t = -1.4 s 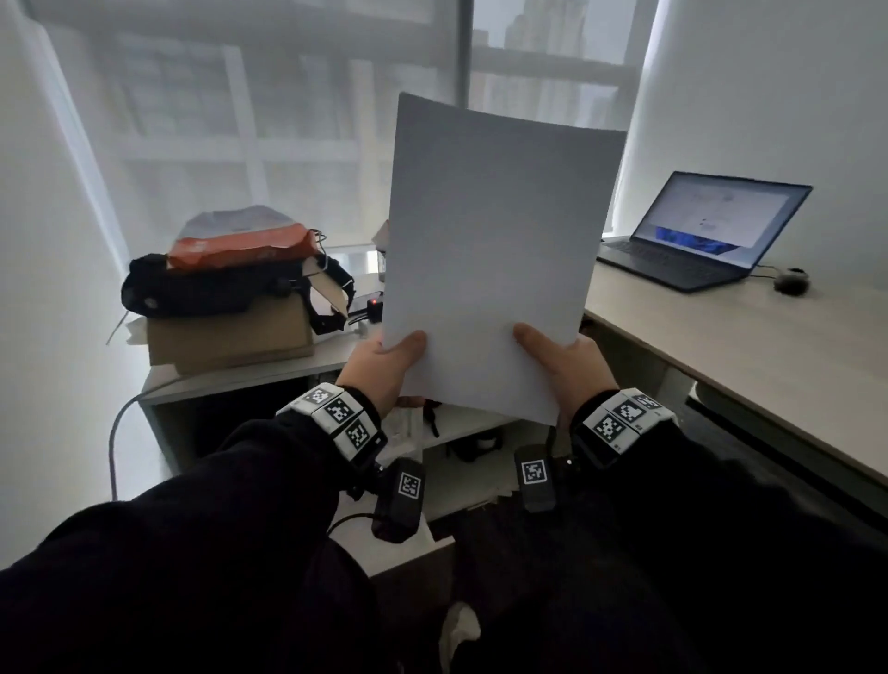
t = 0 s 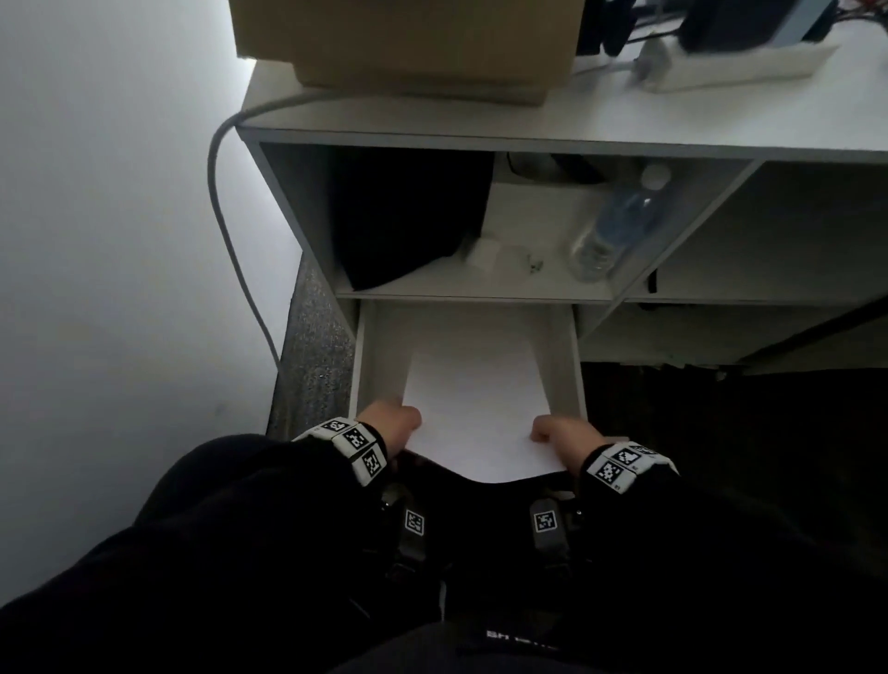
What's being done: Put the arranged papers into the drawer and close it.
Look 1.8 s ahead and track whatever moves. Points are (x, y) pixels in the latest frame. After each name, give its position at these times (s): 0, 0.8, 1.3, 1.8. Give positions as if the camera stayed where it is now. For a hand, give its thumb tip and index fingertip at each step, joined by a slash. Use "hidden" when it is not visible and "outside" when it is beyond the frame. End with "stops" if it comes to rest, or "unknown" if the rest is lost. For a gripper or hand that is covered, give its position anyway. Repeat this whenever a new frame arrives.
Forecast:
stack of white papers: (476, 406) (464, 366) (464, 366) hidden
white cabinet drawer: (468, 389) (468, 389) (472, 373) (475, 326)
left hand: (412, 422)/(413, 421) (426, 411)/(429, 418) (438, 427)/(429, 439) (443, 367)/(440, 338)
right hand: (529, 429)/(528, 439) (522, 400)/(522, 409) (520, 415)/(523, 437) (503, 376)/(495, 369)

